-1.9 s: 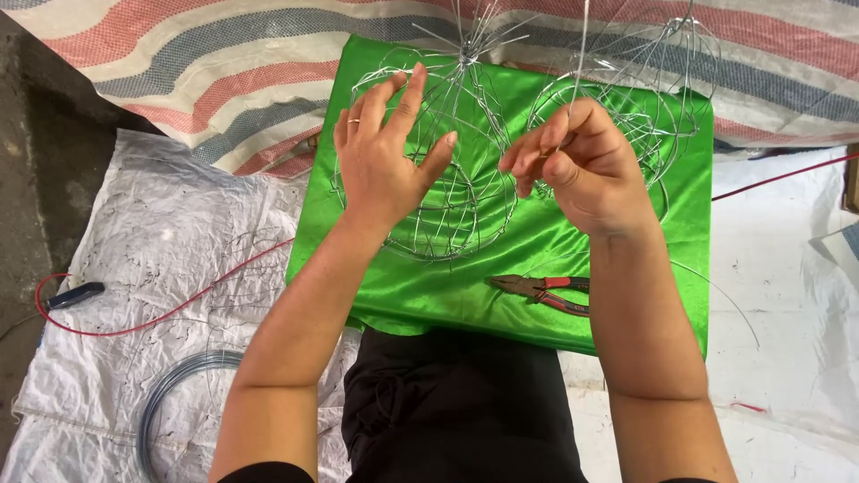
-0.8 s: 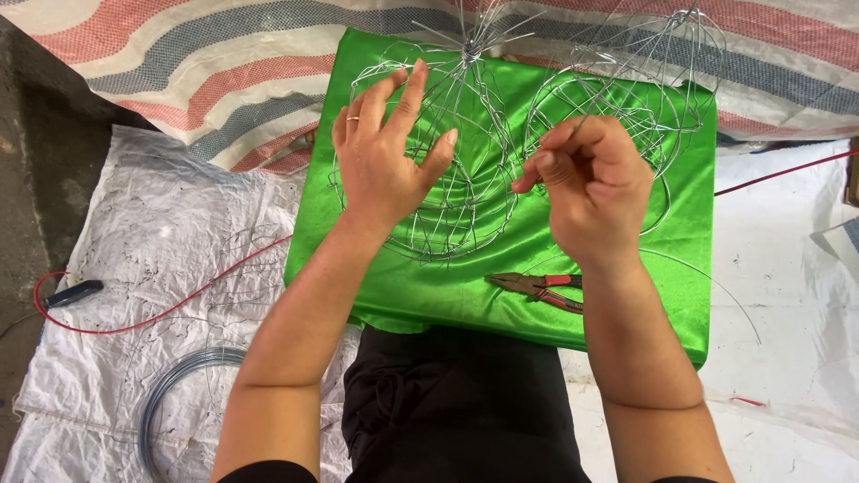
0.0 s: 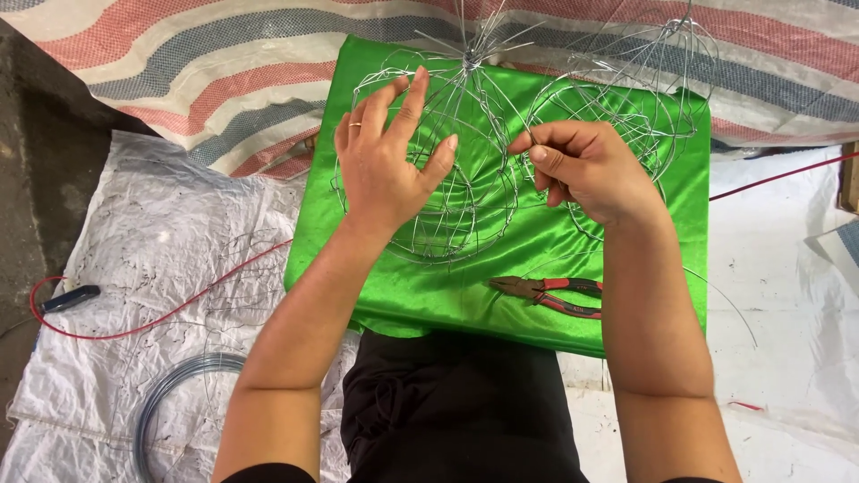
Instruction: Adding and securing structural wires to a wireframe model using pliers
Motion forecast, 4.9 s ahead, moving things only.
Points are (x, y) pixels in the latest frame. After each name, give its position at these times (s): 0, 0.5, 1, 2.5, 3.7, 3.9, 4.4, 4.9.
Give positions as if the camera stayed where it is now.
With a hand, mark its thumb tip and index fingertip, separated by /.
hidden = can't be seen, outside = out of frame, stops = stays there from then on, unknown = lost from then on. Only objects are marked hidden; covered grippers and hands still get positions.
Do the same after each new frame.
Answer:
single silver wire strand: (534, 145) (518, 131) (506, 131) (485, 132) (514, 157) (539, 188) (487, 126) (499, 161)
left hand: (453, 137)/(424, 73) (451, 139)/(426, 73) (452, 140)/(425, 75) (455, 154)/(432, 90) (458, 90)/(439, 72) (460, 82)/(443, 58) (461, 109)/(450, 73) (489, 183)/(454, 60)
right hand: (531, 151)/(518, 147) (517, 136)/(505, 135) (508, 134)/(498, 131) (486, 135)/(472, 132) (518, 161)/(507, 160) (538, 200)/(522, 181) (484, 128)/(503, 83) (504, 167)/(497, 135)

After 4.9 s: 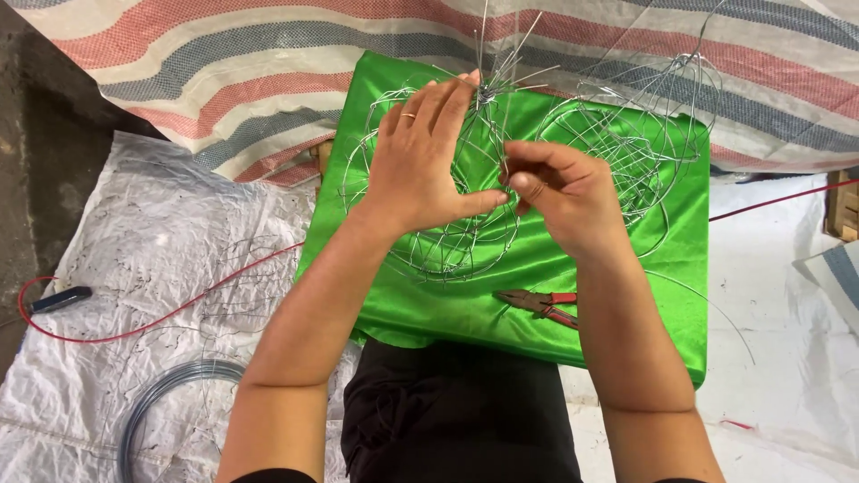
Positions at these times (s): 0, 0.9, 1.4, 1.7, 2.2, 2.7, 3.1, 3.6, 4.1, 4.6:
large wire cage frame: (443, 178) (443, 183) (447, 184) (442, 184) (447, 184) (447, 187) (444, 185) (441, 186) (451, 199) (442, 192)
single silver wire strand: (510, 174) (484, 163) (484, 147) hidden hidden hidden hidden hidden hidden hidden
left hand: (498, 195)/(471, 76) (480, 185)/(468, 88) (485, 176)/(479, 94) (482, 170)/(480, 83) (476, 136)/(478, 106) (482, 157)/(476, 101) (472, 140)/(471, 107) (466, 107)/(477, 102) (490, 100)/(467, 69) (496, 178)/(468, 164)
right hand: (514, 180)/(510, 149) (486, 172)/(482, 161) (485, 157)/(483, 145) (479, 144)/(513, 116) (476, 131)/(491, 78) (480, 131)/(494, 97) (479, 137)/(505, 112) (465, 131)/(497, 110) (469, 150)/(477, 103) (472, 172)/(468, 102)

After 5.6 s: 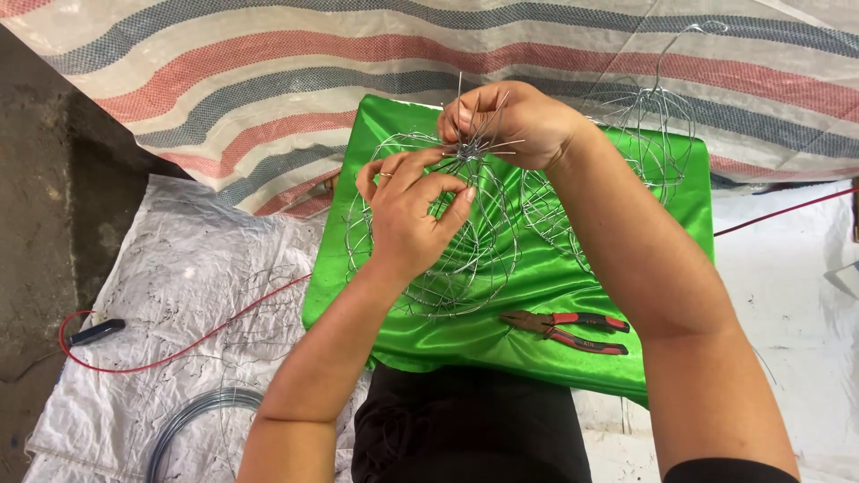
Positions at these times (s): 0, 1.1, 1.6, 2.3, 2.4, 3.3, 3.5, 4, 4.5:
large wire cage frame: (438, 219) (437, 208) (440, 210) (439, 209) (440, 210) (443, 206) (442, 205) (441, 205) (450, 207)
left hand: (471, 192)/(461, 190) (478, 166)/(468, 176) (487, 166)/(464, 157) (475, 161)/(479, 152) (475, 159)/(480, 149) (474, 142)/(467, 135) (474, 134)/(477, 136) (472, 146)/(482, 152) (498, 158)/(494, 157)
right hand: (458, 119)/(454, 131) (499, 139)/(496, 146) (512, 144)/(491, 154) (504, 149)/(500, 143) (503, 145)/(498, 139) (512, 132)/(510, 138) (495, 152)/(496, 156) (494, 174)/(497, 150) (513, 195)/(515, 176)

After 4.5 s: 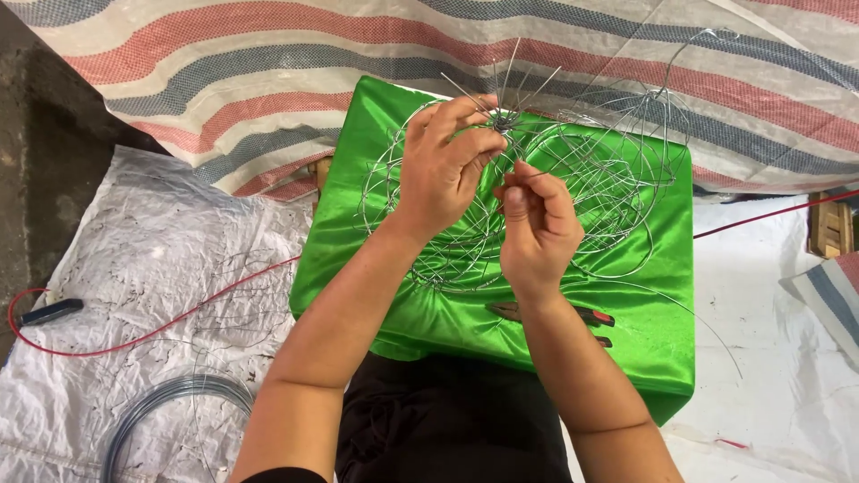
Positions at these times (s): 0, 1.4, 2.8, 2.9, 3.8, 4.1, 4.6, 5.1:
large wire cage frame: (454, 195) (450, 202) (449, 207) stops
left hand: (507, 147)/(502, 146) (487, 188)/(496, 106) (486, 189)/(485, 134) (486, 181)/(486, 134) (493, 165)/(483, 143) (490, 166)/(483, 143) (488, 166)/(484, 129) (492, 173)/(488, 134)
right hand: (515, 186)/(518, 167) (485, 182)/(493, 152) (501, 177)/(515, 151) (513, 165)/(517, 158) (488, 123)/(492, 137) (489, 123)/(495, 134) (484, 160)/(495, 142) (492, 156)/(494, 133)

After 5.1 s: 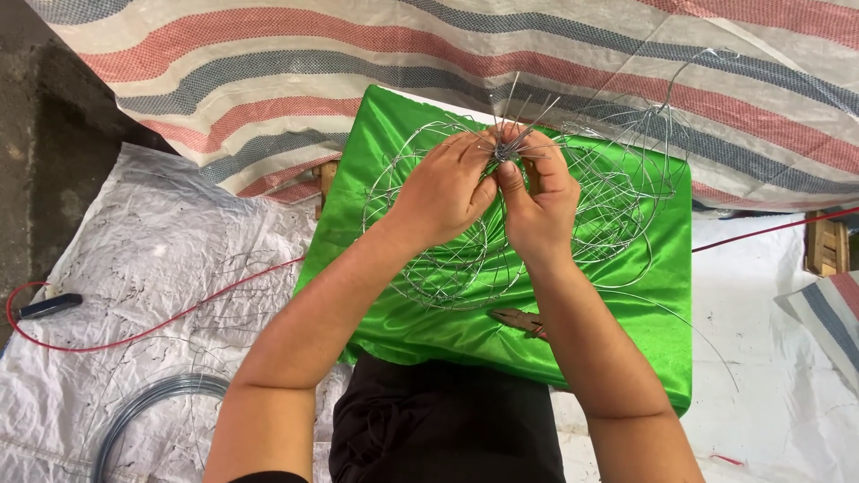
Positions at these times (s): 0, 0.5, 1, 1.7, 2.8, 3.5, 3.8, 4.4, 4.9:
large wire cage frame: (454, 212) (452, 212) (452, 213) (448, 206) (487, 200) (474, 182) (484, 183) (540, 182) (527, 188)
left hand: (497, 177)/(495, 139) (498, 216)/(487, 119) (502, 223)/(488, 118) (400, 224)/(361, 165) (326, 241)/(344, 209) (421, 266)/(404, 233) (470, 243)/(467, 204) (473, 164)/(462, 133) (459, 164)/(455, 134)
right hand: (497, 161)/(501, 138) (480, 170)/(498, 137) (478, 163)/(497, 137) (492, 267)/(542, 210) (550, 247)/(562, 233) (528, 224)/(541, 214) (549, 227)/(563, 222) (613, 239)/(638, 225) (601, 238)/(622, 232)

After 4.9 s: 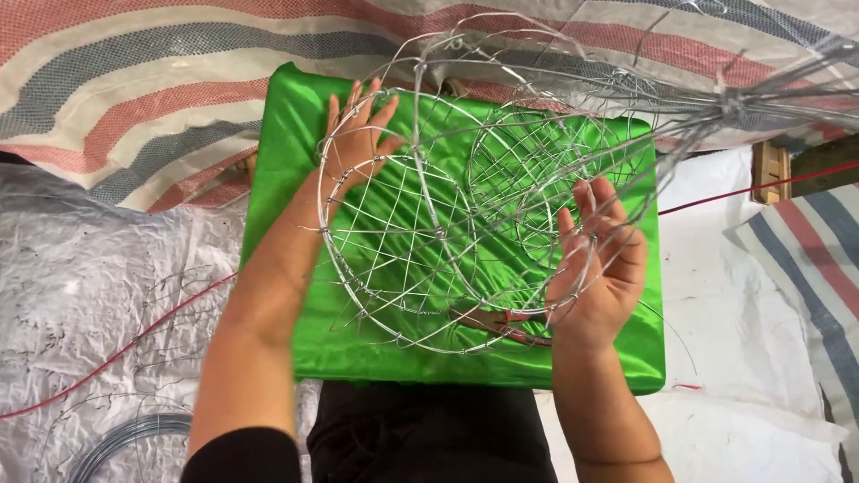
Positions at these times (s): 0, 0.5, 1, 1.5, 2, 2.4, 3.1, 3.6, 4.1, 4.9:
large wire cage frame: (483, 188) (469, 212) (420, 205) (392, 184) (397, 192) (420, 217) (417, 214) (399, 197) (381, 180) (387, 174)
red-handled pliers: (499, 321) (499, 321) (499, 321) (499, 321) (499, 321) (513, 311) (532, 312) (631, 396) (563, 380) (487, 355)
green satin cloth: (456, 228) (470, 258) stops
left hand: (404, 139)/(395, 98) (325, 307)/(320, 234) (377, 313)/(364, 258) (373, 315)/(337, 263) (371, 320)/(331, 266) (373, 327)/(351, 270) (363, 316)/(364, 260) (361, 299)/(365, 249) (361, 284)/(366, 242) (335, 266)/(346, 226)
right hand: (576, 241)/(601, 235) (553, 243)/(572, 228) (541, 272)/(560, 227) (534, 314)/(541, 293) (540, 309)/(551, 291) (522, 318)/(547, 279) (547, 314)/(551, 293) (578, 389)/(580, 346) (545, 394)/(517, 343) (515, 387)/(467, 373)

